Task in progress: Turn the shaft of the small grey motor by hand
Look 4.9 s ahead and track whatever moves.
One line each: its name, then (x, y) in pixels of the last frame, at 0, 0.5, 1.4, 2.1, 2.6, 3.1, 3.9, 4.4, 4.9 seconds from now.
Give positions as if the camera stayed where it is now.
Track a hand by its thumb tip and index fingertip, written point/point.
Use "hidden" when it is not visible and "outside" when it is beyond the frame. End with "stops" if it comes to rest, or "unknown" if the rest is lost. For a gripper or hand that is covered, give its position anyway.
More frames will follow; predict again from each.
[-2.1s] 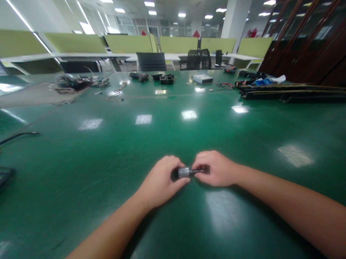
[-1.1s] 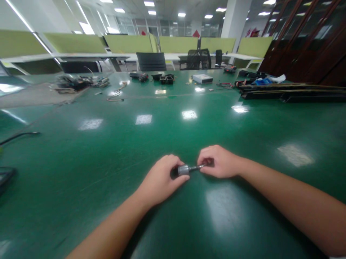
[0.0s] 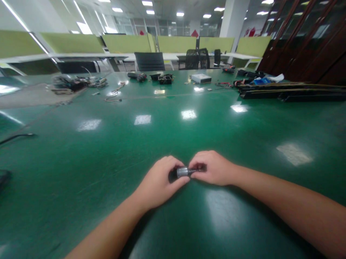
right hand: (194, 176)/(191, 172) (194, 177)/(188, 174) (195, 175)/(190, 174) (196, 176)/(198, 173) (205, 172)/(206, 171) (195, 176)/(188, 173) (194, 178)/(189, 174) (192, 178)/(190, 174) (193, 178)/(192, 175)

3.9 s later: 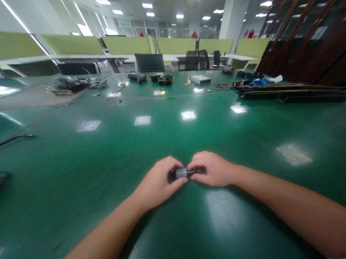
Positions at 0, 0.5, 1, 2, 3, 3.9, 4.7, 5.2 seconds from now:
right hand: (193, 178)/(189, 174) (192, 179)/(190, 175) (193, 179)/(191, 176) (205, 173)/(205, 171) (195, 177)/(189, 174) (193, 177)/(189, 174) (195, 177)/(190, 175) (194, 178)/(192, 175)

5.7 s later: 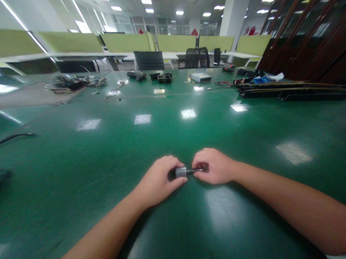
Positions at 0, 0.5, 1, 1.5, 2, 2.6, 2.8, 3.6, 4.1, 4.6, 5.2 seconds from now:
right hand: (197, 175)/(197, 173) (206, 168)/(205, 167) (201, 172)/(201, 170) (194, 175)/(189, 171) (193, 175)/(189, 172) (193, 176)/(189, 173) (194, 175)/(190, 173) (194, 175)/(195, 173) (202, 174)/(203, 172) (205, 172)/(206, 169) (194, 174)/(189, 171)

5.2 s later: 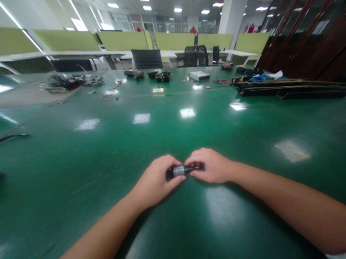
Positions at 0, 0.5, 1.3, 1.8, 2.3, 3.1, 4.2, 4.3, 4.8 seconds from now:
right hand: (193, 174)/(187, 171) (192, 174)/(188, 171) (192, 174)/(187, 172) (193, 174)/(189, 173) (192, 174)/(191, 171) (205, 169)/(204, 168) (191, 175)/(187, 172) stops

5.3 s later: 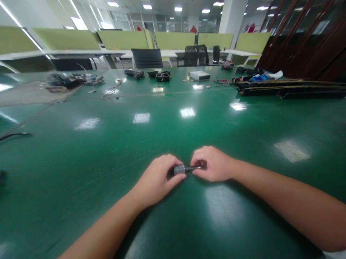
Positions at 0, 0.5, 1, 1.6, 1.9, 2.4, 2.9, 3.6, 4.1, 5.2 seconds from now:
right hand: (196, 172)/(195, 171) (207, 166)/(206, 165) (197, 170)/(196, 168) (192, 172)/(187, 170) (192, 173)/(188, 171) (190, 173)/(187, 171) (193, 172)/(190, 171) (196, 173)/(195, 170) (205, 168)/(205, 167) (192, 172)/(187, 170)

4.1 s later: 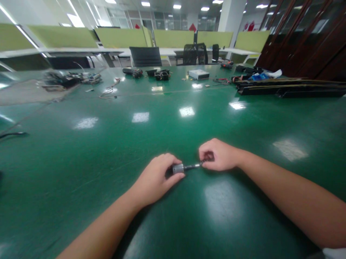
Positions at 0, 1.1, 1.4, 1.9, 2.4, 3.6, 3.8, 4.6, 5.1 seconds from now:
right hand: (205, 165)/(205, 164) (192, 170)/(188, 168) (191, 171)/(187, 168) (193, 169)/(190, 167) (193, 170)/(192, 168) (205, 164)/(205, 163) (204, 166)/(204, 164) (193, 170)/(187, 168) (192, 171)/(187, 168)

